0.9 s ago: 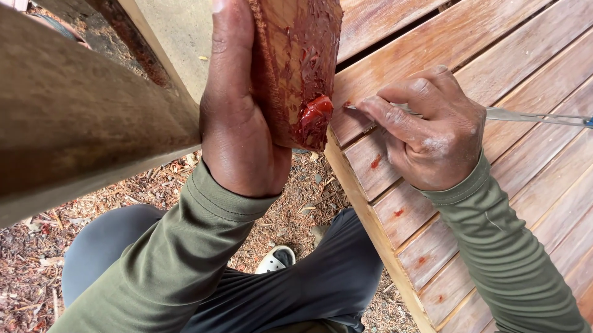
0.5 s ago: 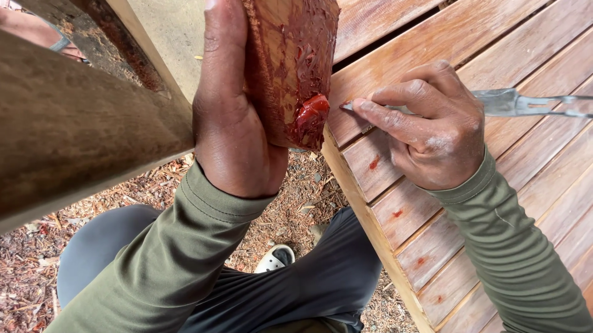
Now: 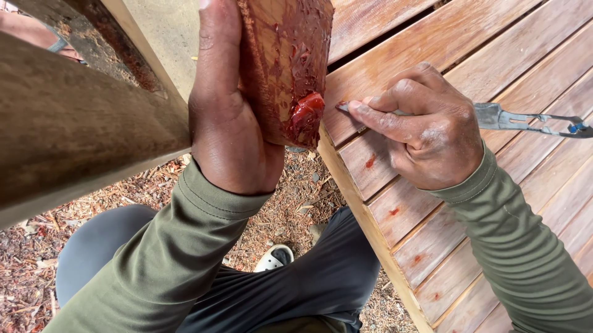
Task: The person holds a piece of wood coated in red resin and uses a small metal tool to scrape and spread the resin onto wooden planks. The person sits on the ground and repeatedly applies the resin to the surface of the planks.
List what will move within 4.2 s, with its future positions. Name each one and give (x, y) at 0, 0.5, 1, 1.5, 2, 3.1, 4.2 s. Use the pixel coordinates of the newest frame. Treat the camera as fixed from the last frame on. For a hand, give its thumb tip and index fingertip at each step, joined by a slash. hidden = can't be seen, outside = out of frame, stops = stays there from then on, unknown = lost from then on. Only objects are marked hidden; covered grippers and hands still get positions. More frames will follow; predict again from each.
flat metal scraping tool: (476, 116) (480, 121) (464, 140) (465, 129) (482, 143) (454, 147) (456, 145)
left hand: (217, 4)/outside outside (222, 0)/outside stops
right hand: (373, 111)/(350, 109) (387, 111)/(349, 114) (356, 108)/(361, 92) (352, 104)/(354, 88) (356, 91)/(361, 84) (347, 111)/(349, 99) (350, 107)/(352, 93)

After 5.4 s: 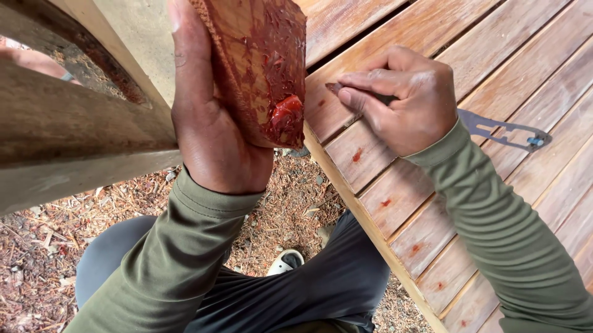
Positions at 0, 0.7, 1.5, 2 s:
resin-coated piece of wood: (259, 61) (260, 65) (288, 76) (285, 70)
flat metal scraping tool: (445, 117) (447, 130) (514, 171) (503, 187)
left hand: (188, 20)/outside (183, 27)/outside (234, 52)/(274, 12) (233, 44)/(270, 3)
right hand: (332, 97)/(335, 82) (345, 176)/(336, 159) (400, 157)/(402, 141) (392, 166)/(395, 154)

